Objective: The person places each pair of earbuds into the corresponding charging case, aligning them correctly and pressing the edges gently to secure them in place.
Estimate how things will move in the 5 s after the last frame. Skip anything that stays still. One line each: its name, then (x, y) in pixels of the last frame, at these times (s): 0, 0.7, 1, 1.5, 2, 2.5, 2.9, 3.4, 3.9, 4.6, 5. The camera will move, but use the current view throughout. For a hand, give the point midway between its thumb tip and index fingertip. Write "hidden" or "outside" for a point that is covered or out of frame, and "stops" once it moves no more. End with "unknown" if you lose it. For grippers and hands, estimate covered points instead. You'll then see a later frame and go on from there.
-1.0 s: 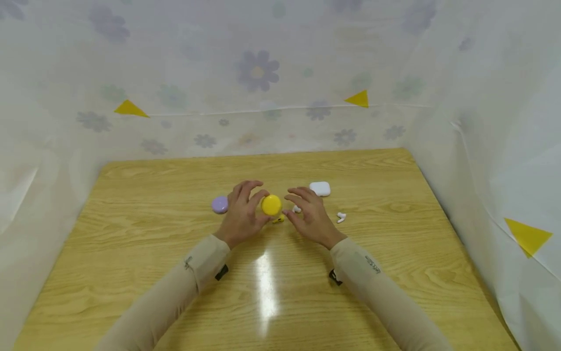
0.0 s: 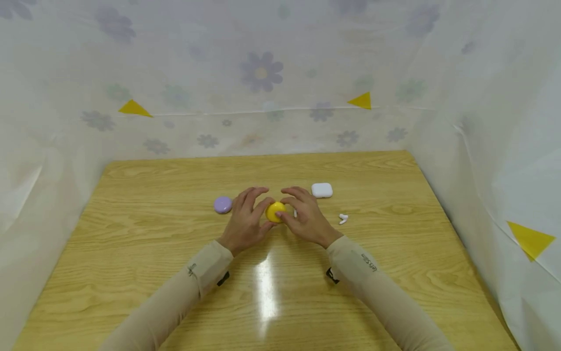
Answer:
right hand: (281, 210) (283, 211) (285, 209) (282, 211) (281, 211) (281, 212) (281, 211) (283, 208) (296, 194) (289, 224) (286, 223)

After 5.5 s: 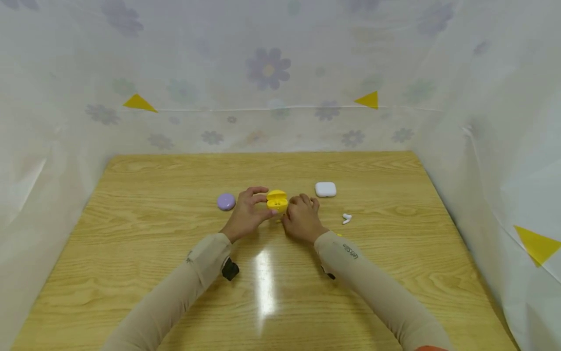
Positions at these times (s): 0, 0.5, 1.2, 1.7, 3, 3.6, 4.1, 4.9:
yellow earbud: (282, 218) (283, 218) (295, 201) (287, 198) hidden hidden hidden hidden
right hand: (289, 219) (289, 216) (301, 199) (294, 197) (281, 202) (285, 199) (285, 202) (282, 205)

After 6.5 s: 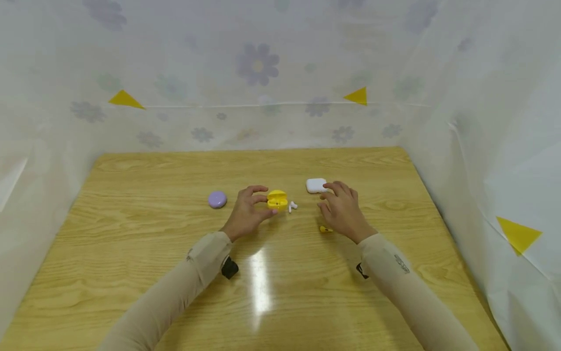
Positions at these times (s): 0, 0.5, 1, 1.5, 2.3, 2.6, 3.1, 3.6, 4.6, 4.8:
right hand: (322, 202) (326, 224) (327, 234) (326, 233) (324, 230) (328, 226) (326, 228) (331, 226) stops

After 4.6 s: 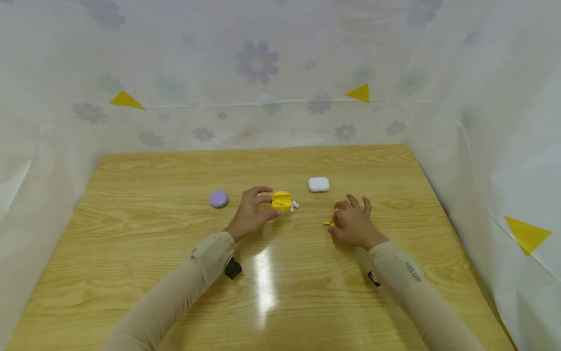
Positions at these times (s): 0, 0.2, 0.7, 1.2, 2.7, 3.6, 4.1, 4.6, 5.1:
yellow earbud: (329, 223) (329, 224) (328, 224) (319, 202) (285, 199) hidden hidden hidden hidden
right hand: (335, 228) (335, 228) (332, 227) (323, 203) (292, 200) (289, 204) (290, 203) (296, 191) (290, 198)

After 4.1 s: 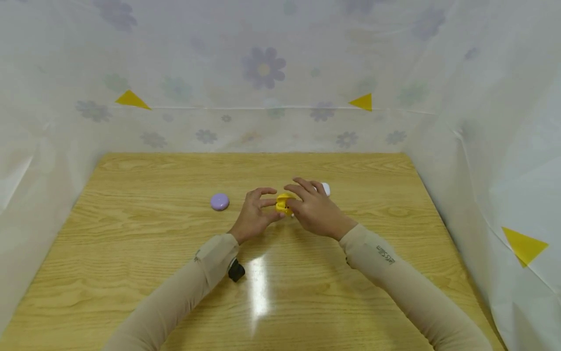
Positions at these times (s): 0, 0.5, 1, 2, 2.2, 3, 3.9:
round yellow charging case: (283, 203) (287, 203) (286, 202) (284, 204) (285, 204) (275, 196) (263, 189)
left hand: (285, 208) (286, 208) (286, 207) (283, 203) (283, 201) (273, 196) (261, 189)
right hand: (292, 207) (299, 196) (292, 202) (290, 205) (291, 205) (303, 206) (311, 212)

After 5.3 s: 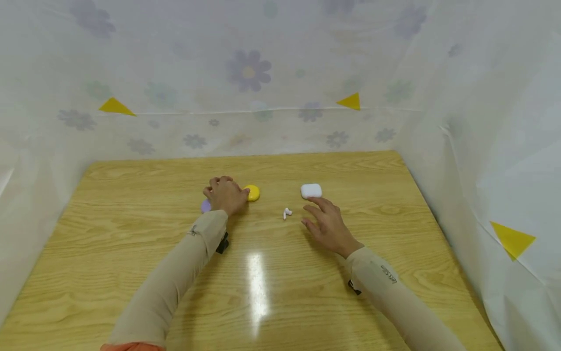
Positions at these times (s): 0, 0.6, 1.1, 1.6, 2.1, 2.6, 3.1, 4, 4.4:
white charging case: (311, 191) (311, 191) (310, 191) (310, 191) (308, 192) (305, 190) (303, 192) (285, 205) (281, 207)
left hand: (248, 194) (249, 193) (257, 203) (259, 205) (260, 207) (260, 207) (264, 207) (277, 209) (279, 210)
right hand: (305, 215) (310, 196) (314, 190) (313, 195) (312, 194) (310, 194) (307, 196) (293, 207) (289, 208)

